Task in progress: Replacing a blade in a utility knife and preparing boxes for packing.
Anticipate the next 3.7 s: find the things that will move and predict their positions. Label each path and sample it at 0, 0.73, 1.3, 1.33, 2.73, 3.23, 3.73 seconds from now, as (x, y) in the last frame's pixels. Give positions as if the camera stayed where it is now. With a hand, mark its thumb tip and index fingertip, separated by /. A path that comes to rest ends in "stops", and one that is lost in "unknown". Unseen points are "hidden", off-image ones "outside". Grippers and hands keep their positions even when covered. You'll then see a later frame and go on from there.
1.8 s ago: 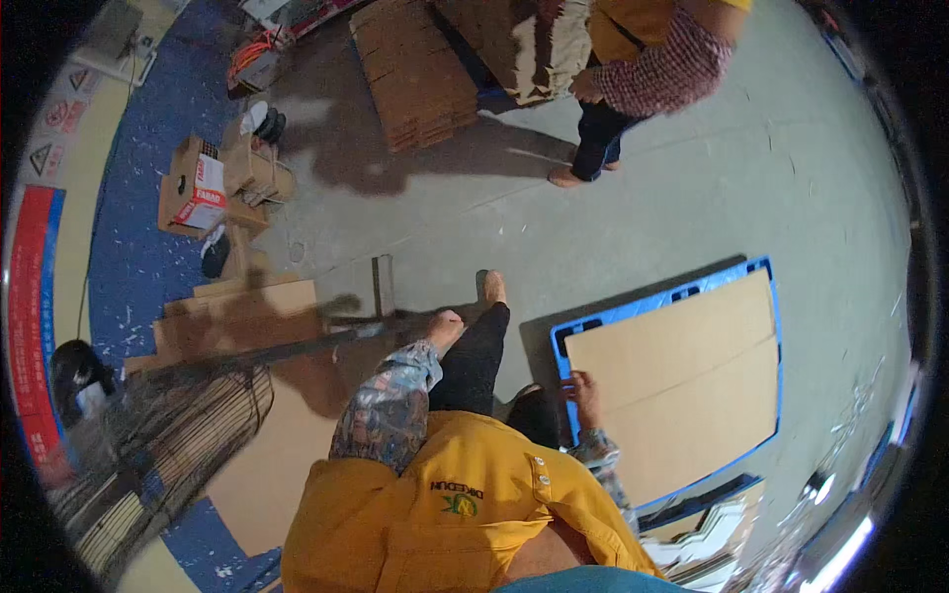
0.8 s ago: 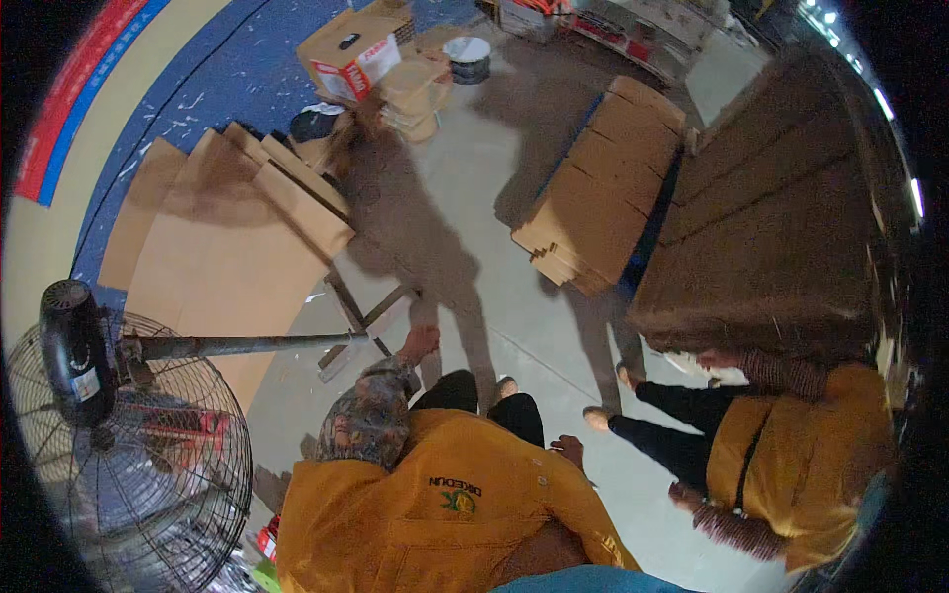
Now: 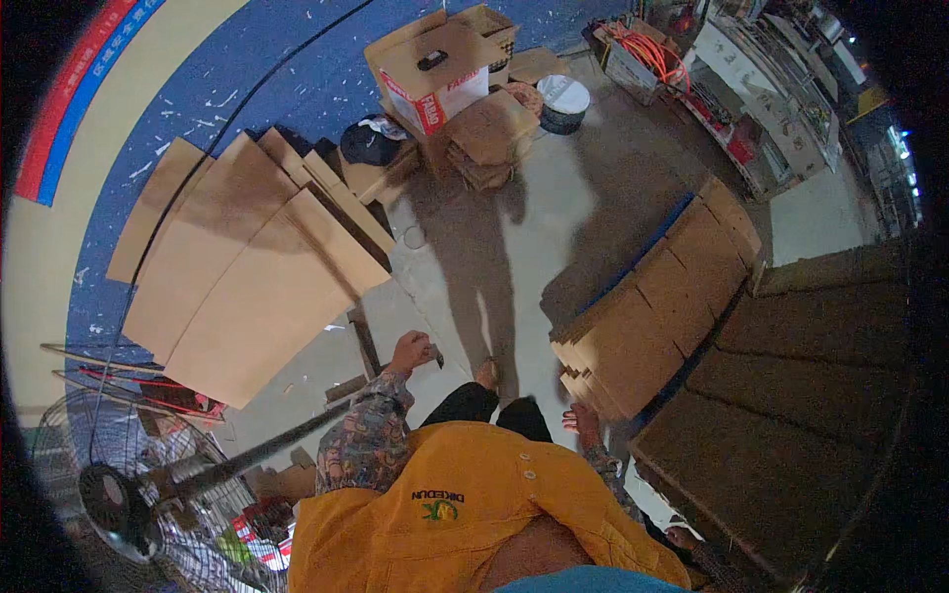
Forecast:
flat brown cardboard sheet: (430, 62) (430, 62) (430, 62) (430, 62) (450, 60) (444, 73) (428, 85)
black phone-like device with white label: (432, 61) (432, 61) (432, 61) (432, 61) (440, 52) (440, 75) (422, 89)
left hand: (429, 335)/(431, 336) (448, 229)/(446, 235) (448, 138)/(449, 144) (448, 135)/(448, 141) (418, 117)/(408, 122) (419, 111)/(416, 116) (394, 150)/(406, 156)
right hand: (582, 405)/(573, 410) (630, 300)/(619, 297) (601, 246)/(593, 256) (596, 239)/(591, 250) (532, 60)/(535, 60) (514, 62)/(519, 65) (503, 78)/(510, 89)

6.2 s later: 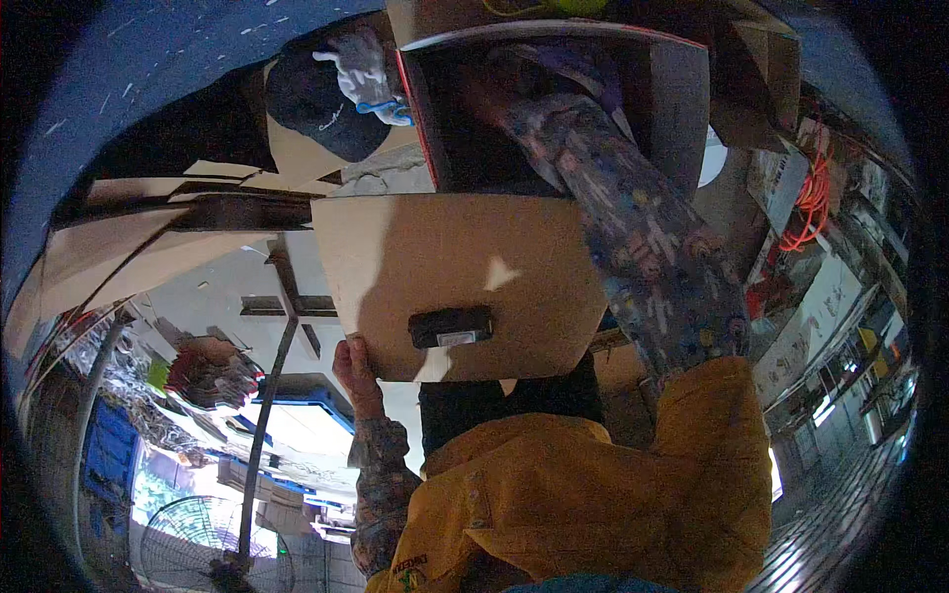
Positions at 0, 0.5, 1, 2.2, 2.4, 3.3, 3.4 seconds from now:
flat brown cardboard sheet: (457, 282) (469, 277) (473, 285) (482, 286) (491, 281) (474, 281) (476, 281)
black phone-like device with white label: (451, 326) (465, 322) (468, 328) (466, 332) (475, 328) (462, 326) (464, 327)
left hand: (353, 340)/(366, 341) (382, 312)/(394, 316) (369, 332)/(379, 335) (368, 345)/(379, 348) (374, 335)/(385, 342) (366, 336)/(376, 338) (365, 336)/(376, 338)
right hand: (451, 57)/(432, 56) outside (507, 58)/(503, 44) (544, 71)/(538, 58) (553, 64)/(543, 56) (533, 73)/(530, 64) (531, 74)/(528, 64)

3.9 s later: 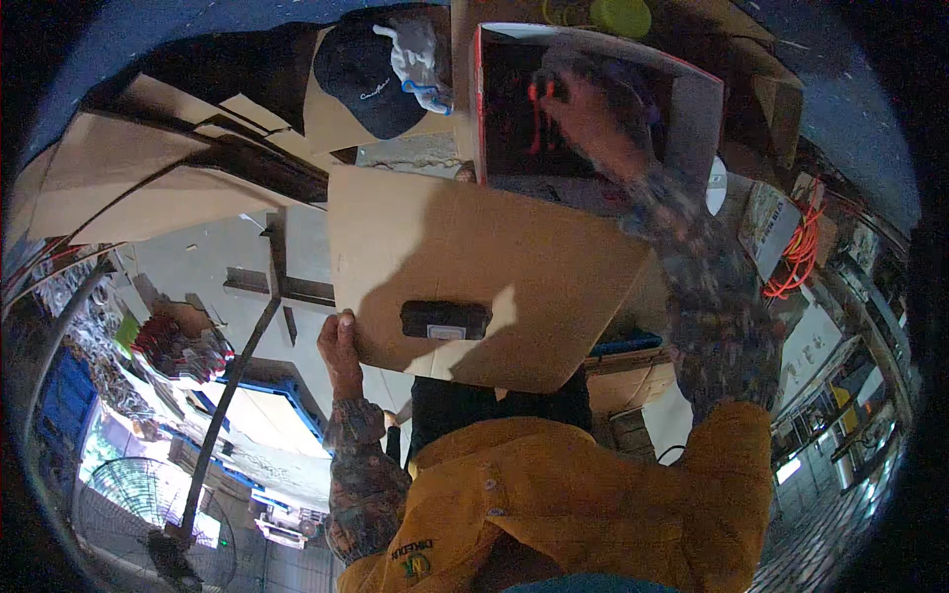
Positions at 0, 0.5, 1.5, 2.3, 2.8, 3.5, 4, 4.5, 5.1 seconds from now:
flat brown cardboard sheet: (474, 274) (585, 169) hidden (813, 141) stops
black phone-like device with white label: (445, 320) (561, 206) hidden hidden hidden hidden hidden hidden hidden
orange and black utility knife: (541, 113) (846, 260) (553, 318) (537, 259) (532, 222) (567, 236) (552, 251) (577, 250) (550, 261)
white blade case with yellow label: hidden hidden (623, 290) (617, 207) (596, 222) (595, 245) (584, 251) (591, 262) (563, 279)
black case cap with yellow label: hidden hidden hidden (595, 210) (573, 226) (602, 240) (616, 192) (609, 212) (609, 212)
left hand: (346, 314)/(355, 324) (434, 201)/(441, 215) (561, 328)/(565, 311) (555, 271)/(549, 256) (576, 224)/(559, 214) (596, 253)/(586, 242) (583, 268)/(572, 256) (589, 279)/(581, 262) (565, 288)/(555, 275)
right hand: (539, 98)/(548, 78) (863, 276)/(870, 272) (613, 252)/(617, 242) (591, 208)/(596, 180) (606, 236)/(606, 214) (604, 214)/(597, 211) (615, 169)/(623, 154) (611, 227)/(602, 228) (592, 237)/(579, 236)

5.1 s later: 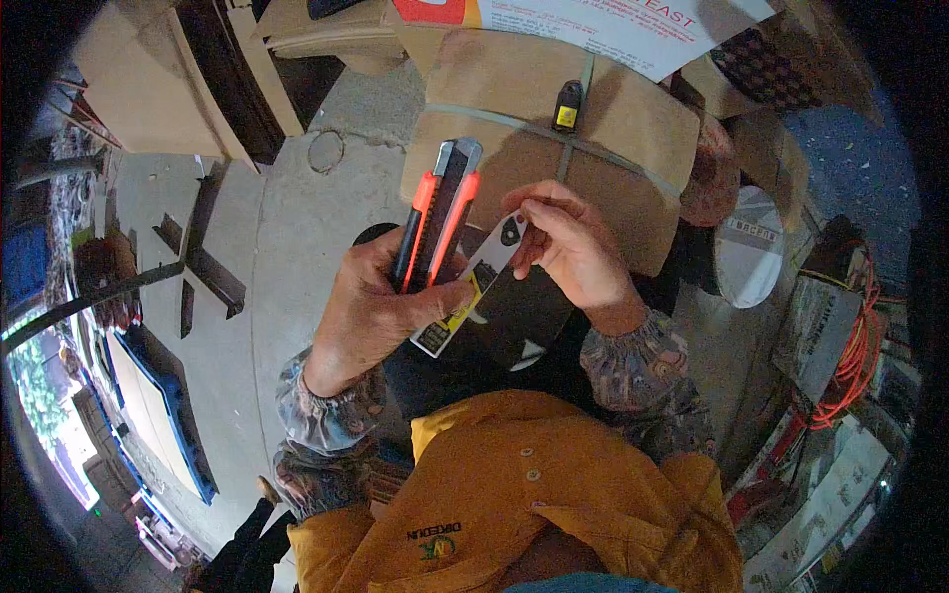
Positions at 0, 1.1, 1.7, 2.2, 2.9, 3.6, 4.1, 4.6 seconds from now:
orange and black utility knife: (439, 215) (411, 233) (429, 249) (359, 233) (391, 180) (402, 199) (443, 195) (449, 189)
white blade case with yellow label: (472, 285) (445, 307) (443, 317) (422, 280) (535, 186) stops
dark snap-off blade: hidden (491, 262) (483, 283) (569, 198) (554, 179) (547, 151) stops
small black knife end cap: hidden hidden hidden hidden hidden hidden (500, 250) (523, 247)
left hand: (465, 287)/(449, 258) (447, 312)/(437, 284) (449, 313)/(437, 287) (410, 293)/(398, 270) (479, 209)/(454, 191) (437, 200)/(450, 197) (421, 189)/(469, 164) (440, 190)/(479, 166)
right hand: (540, 197)/(514, 197) (530, 240)/(518, 226) (512, 255)/(507, 249) (630, 188)/(644, 165) (613, 215)/(630, 204) (583, 175)/(583, 164) (542, 237)/(538, 227) (529, 245)/(526, 229)

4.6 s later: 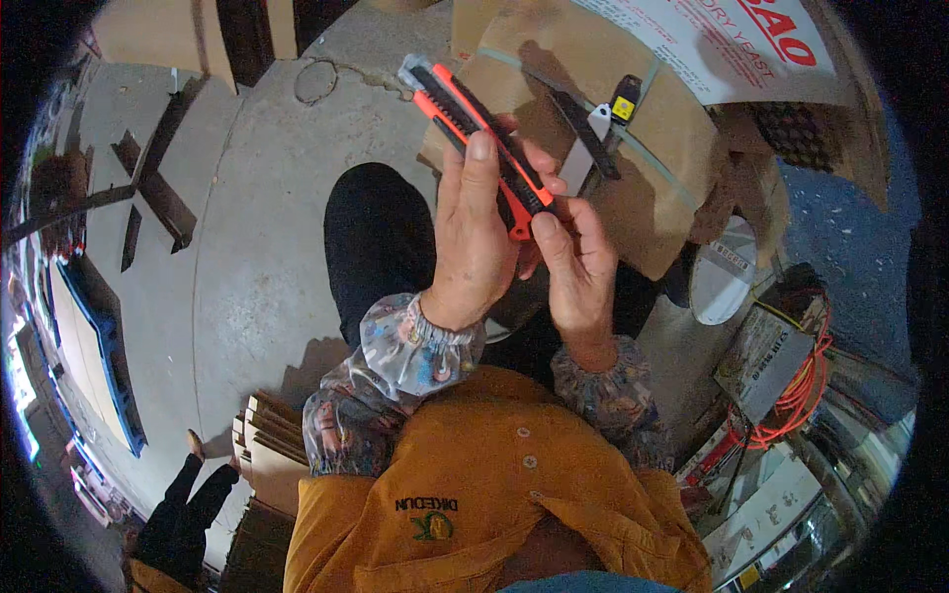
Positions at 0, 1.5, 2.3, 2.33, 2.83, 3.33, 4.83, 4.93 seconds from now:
orange and black utility knife: (474, 141) (533, 157) (408, 147) (417, 145) (424, 151) (411, 143) (474, 131) (453, 135)
dark snap-off blade: (584, 133) (584, 133) (584, 133) (584, 133) (584, 133) (584, 133) (547, 197) (531, 187)
dark snap-off blade: hidden hidden (588, 209) (589, 204) (512, 177) (499, 166) (549, 110) (549, 110)
small black knife end cap: (543, 219) (629, 187) stops
black knife blade slider: hidden hidden (630, 264) (630, 259) (649, 188) (659, 129) (657, 140) (657, 140)
left hand: (475, 138)/(514, 125) (554, 186)/(565, 152) (430, 135)/(441, 115) (441, 138)/(441, 119) (493, 170)/(462, 140) (475, 154)/(456, 141) (532, 178)/(511, 151) (517, 170)/(494, 148)
right hand: (544, 219)/(539, 203) (575, 225)/(577, 189) (626, 259)/(614, 258) (632, 256)/(621, 254) (661, 163)/(652, 152) (658, 122)/(662, 116) (602, 223)/(604, 219) (640, 199)/(646, 193)

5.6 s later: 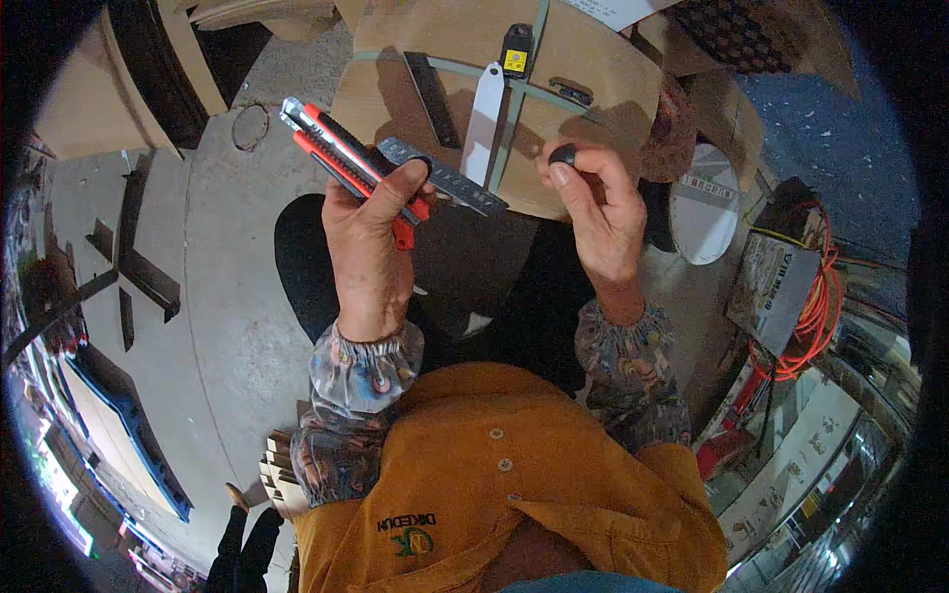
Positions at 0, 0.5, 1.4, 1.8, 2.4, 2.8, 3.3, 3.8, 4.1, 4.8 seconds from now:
orange and black utility knife: (347, 160) (344, 163) (311, 175) (304, 173) (298, 158) (301, 167) (300, 166) (358, 169) (350, 169) (341, 178)
dark snap-off blade: (442, 176) (437, 174) (391, 170) (379, 171) (388, 170) (382, 174) (387, 169) (393, 152) (380, 157) (448, 143)
small black knife end cap: (562, 157) (540, 141) stops
black knife blade slider: (571, 90) (572, 90) (504, 172) (493, 192) (491, 201) (486, 216) (486, 219) (471, 184) (463, 195) (526, 215)
left hand: (416, 168)/(389, 157) (409, 166)/(384, 157) (362, 161)/(352, 152) (369, 158)/(346, 148) (382, 152)/(342, 142) (381, 153)/(338, 144) (386, 152)/(341, 147) (439, 174)/(414, 167) (425, 172)/(410, 164) (329, 156)/(373, 142)
right hand: (554, 175)/(565, 168) (584, 99)/(594, 82) (534, 181)/(513, 168) (521, 191)/(501, 192) (512, 201)/(501, 195) (510, 207)/(492, 209) (482, 191)/(476, 194) (483, 185)/(485, 177) (492, 210)/(481, 194) (533, 178)/(535, 179)

